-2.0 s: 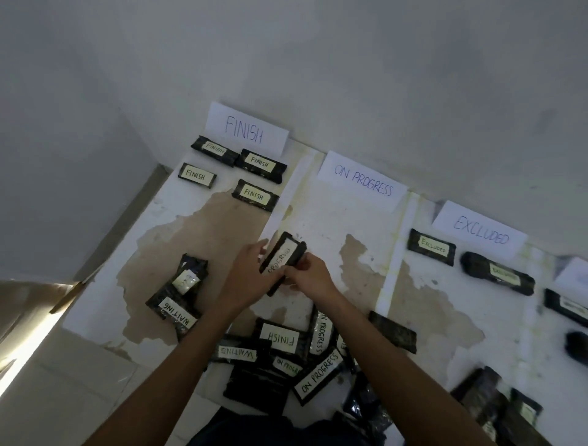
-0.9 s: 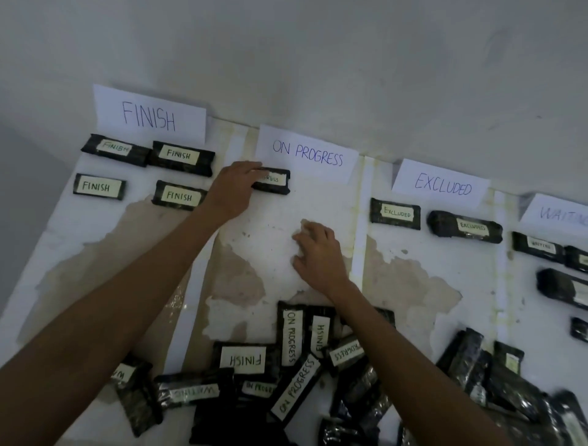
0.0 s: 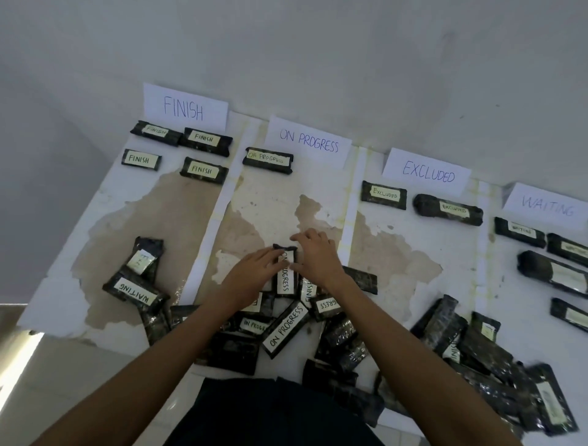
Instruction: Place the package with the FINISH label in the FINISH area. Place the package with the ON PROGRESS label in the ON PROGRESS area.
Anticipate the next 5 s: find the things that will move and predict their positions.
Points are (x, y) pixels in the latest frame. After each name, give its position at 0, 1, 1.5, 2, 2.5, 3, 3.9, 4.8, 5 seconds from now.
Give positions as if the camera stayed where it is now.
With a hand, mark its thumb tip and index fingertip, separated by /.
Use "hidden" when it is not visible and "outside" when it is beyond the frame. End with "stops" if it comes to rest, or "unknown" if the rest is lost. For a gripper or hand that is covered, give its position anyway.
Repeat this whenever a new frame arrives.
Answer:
black package labelled ON PROGRESS: (286, 270) (317, 208) (323, 180) stops
black package labelled ON PROGRESS: (286, 328) (286, 328) (286, 328) (286, 328) (285, 330) (307, 268) (328, 221) (314, 200) (314, 201)
left hand: (247, 283)/(286, 262) (306, 216)/(307, 195) (310, 186)/(314, 165) (293, 253)/(297, 236) (258, 276)/(262, 256) (270, 253)/(274, 233) (286, 225)/(289, 207) (289, 226)/(289, 198) (291, 244)/(293, 217)
right hand: (289, 262)/(292, 236) (335, 230)/(338, 216) (338, 235)/(339, 224) (317, 291)/(307, 278) (310, 323)/(293, 319) (307, 278)/(309, 257) (326, 234)/(332, 211) (318, 216)/(325, 191) (331, 240)/(327, 221)

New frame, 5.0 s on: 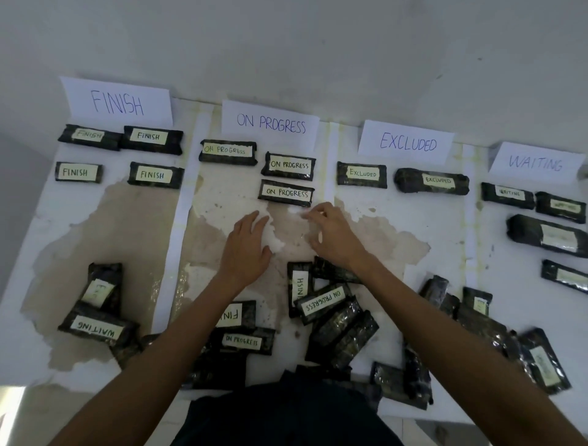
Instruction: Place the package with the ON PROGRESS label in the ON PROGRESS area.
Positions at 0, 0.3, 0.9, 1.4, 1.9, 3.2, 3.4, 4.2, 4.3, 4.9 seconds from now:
black package labelled ON PROGRESS: (322, 302) (319, 303) (315, 267) (277, 254) (227, 191) (228, 179) stops
black package labelled FINISH: (300, 286) (300, 286) (300, 286) (300, 286) (300, 286) (285, 294) (277, 275) (149, 204) stops
left hand: (266, 246)/(264, 216) (266, 276)/(267, 248) (291, 296)/(289, 266) (267, 274)/(262, 238) (209, 199)/(221, 174) (266, 298)/(270, 271) (271, 300)/(268, 262) (125, 214)/(138, 189) (126, 209)/(139, 184) (165, 249)/(172, 228)
right hand: (309, 236)/(302, 215) (326, 312)/(309, 288) (315, 269)/(323, 255) (277, 251)/(283, 247) (271, 250)/(272, 241) (287, 286)/(299, 273) (289, 273)/(298, 272) (243, 265)/(246, 256) (244, 265)/(246, 256) (232, 324)/(227, 294)

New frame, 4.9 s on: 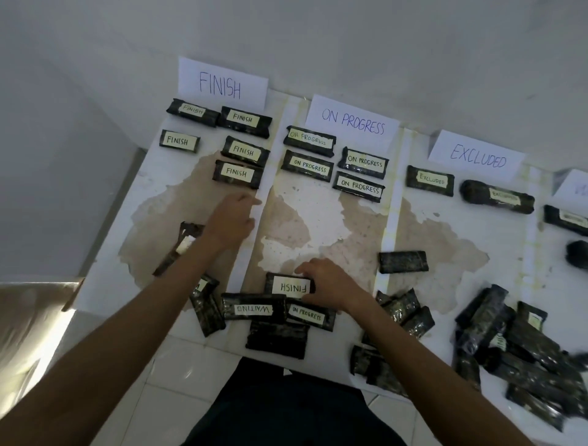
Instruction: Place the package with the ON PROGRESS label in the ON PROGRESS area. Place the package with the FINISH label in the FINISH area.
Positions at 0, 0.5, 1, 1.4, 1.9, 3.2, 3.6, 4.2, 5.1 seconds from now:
black package labelled FINISH: (290, 286) (307, 254) (273, 238) (207, 196) (188, 168) (183, 165) stops
black package labelled EXCLUDED: (192, 230) (192, 230) (192, 230) (192, 230) (192, 230) (197, 225) (235, 231) (260, 235) (472, 251)
left hand: (250, 219)/(257, 202) (287, 258)/(278, 234) (285, 247)/(272, 227) (215, 212)/(202, 180) (182, 179)/(194, 156) (192, 211)/(186, 207) (214, 223)/(219, 222) (237, 225)/(245, 222) (407, 248)/(409, 238)
right hand: (302, 296)/(297, 269) (309, 270)/(320, 260) (275, 273)/(284, 252) (261, 240)/(266, 219) (259, 237)/(265, 216) (256, 251)/(256, 233) (240, 249)/(248, 217) (264, 254)/(272, 216) (479, 268)/(487, 243)

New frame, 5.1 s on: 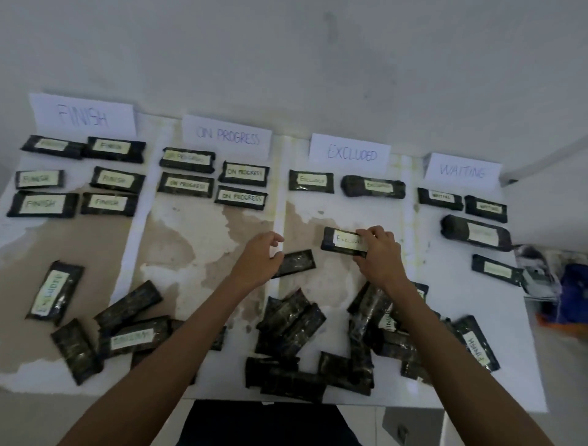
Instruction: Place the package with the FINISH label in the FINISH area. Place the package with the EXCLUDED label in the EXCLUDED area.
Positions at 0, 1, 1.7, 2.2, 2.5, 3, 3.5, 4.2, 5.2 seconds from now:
black package labelled EXCLUDED: (347, 242) (373, 217) stops
black package labelled ON PROGRESS: (293, 263) (297, 264) (313, 264) (306, 258) (258, 235) (240, 218) stops
black package labelled EXCLUDED: (285, 313) (285, 313) (285, 313) (285, 313) (285, 313) (285, 313) (285, 313) (293, 294) (320, 263)
left hand: (280, 251)/(283, 240) (297, 279)/(300, 253) (308, 260)/(319, 256) (303, 264)/(299, 254) (234, 255)/(221, 240) (212, 253)/(203, 228) (253, 300)/(253, 282) (280, 298)/(278, 287) (319, 277)/(310, 249)
right hand: (355, 257)/(360, 232) (361, 251)/(365, 230) (336, 269)/(340, 241) (308, 276)/(310, 251) (268, 248)/(263, 226) (254, 227)/(245, 212) (291, 313)/(275, 295) (305, 292)/(305, 284) (316, 276)/(314, 272)

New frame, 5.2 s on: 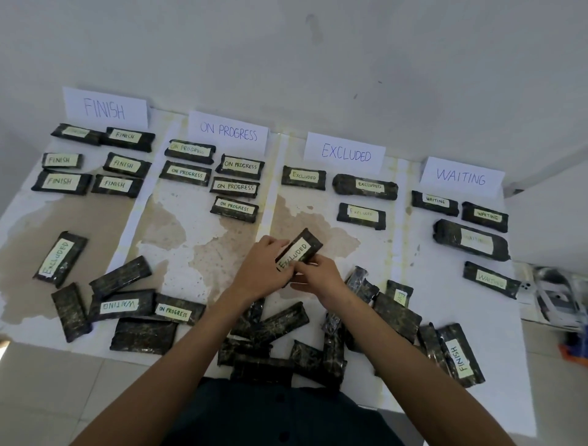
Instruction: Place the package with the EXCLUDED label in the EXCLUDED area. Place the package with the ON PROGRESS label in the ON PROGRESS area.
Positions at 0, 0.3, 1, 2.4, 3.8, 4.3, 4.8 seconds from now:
black package labelled EXCLUDED: (297, 251) (304, 235) (307, 197) stops
slim black package labelled EXCLUDED: (353, 283) (353, 283) (353, 283) (371, 257) (370, 240) (363, 239) (363, 239)
wide black package labelled FINISH: hidden hidden (347, 294) (347, 294) (351, 296) (343, 269) (325, 265)
left hand: (293, 264)/(288, 237) (294, 253)/(299, 223) (293, 208)/(304, 188) (345, 264)/(352, 245) (345, 242)/(351, 225) (335, 257)/(337, 263) (320, 252)/(315, 240)
right hand: (291, 263)/(292, 260) (305, 246)/(306, 244) (359, 255)/(356, 249) (385, 260)/(397, 254) (355, 294)/(367, 272) (351, 279)/(351, 270) (339, 278)/(345, 270)

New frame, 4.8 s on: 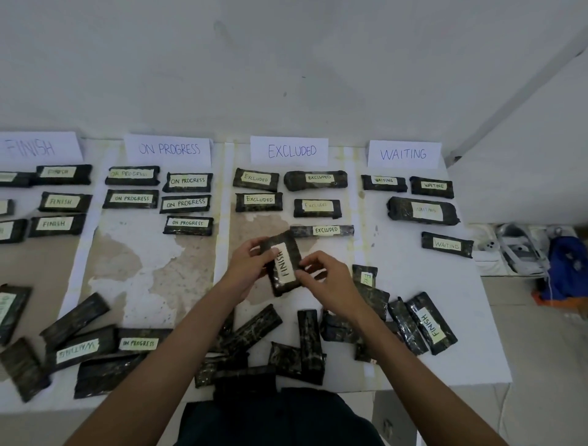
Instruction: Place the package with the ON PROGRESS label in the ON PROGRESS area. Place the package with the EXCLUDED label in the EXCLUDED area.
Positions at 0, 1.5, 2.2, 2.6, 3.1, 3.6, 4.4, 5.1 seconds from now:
wide black package labelled FINISH: (283, 263) (49, 251) (48, 257) stops
black package labelled EXCLUDED: (7, 311) (7, 311) (7, 311) outside (21, 284) (168, 257) (247, 225) (243, 232)
black package labelled EXCLUDED: (253, 329) (253, 329) (253, 329) (253, 329) (253, 329) (253, 329) (253, 329) (253, 307)
left hand: (276, 251)/(270, 240) (43, 263)/(51, 228) (38, 270)/(53, 236) (20, 306)/outside (34, 304)/(27, 272) (172, 276)/(182, 242) (244, 243)/(248, 219) (262, 320)/(259, 288)
right hand: (296, 273)/(301, 263) (122, 269)/(130, 258) (119, 268)/(127, 257) (119, 271)/(127, 255) (131, 275)/(132, 259) (235, 276)/(237, 264) (282, 275)/(281, 263) (286, 287)/(282, 272)

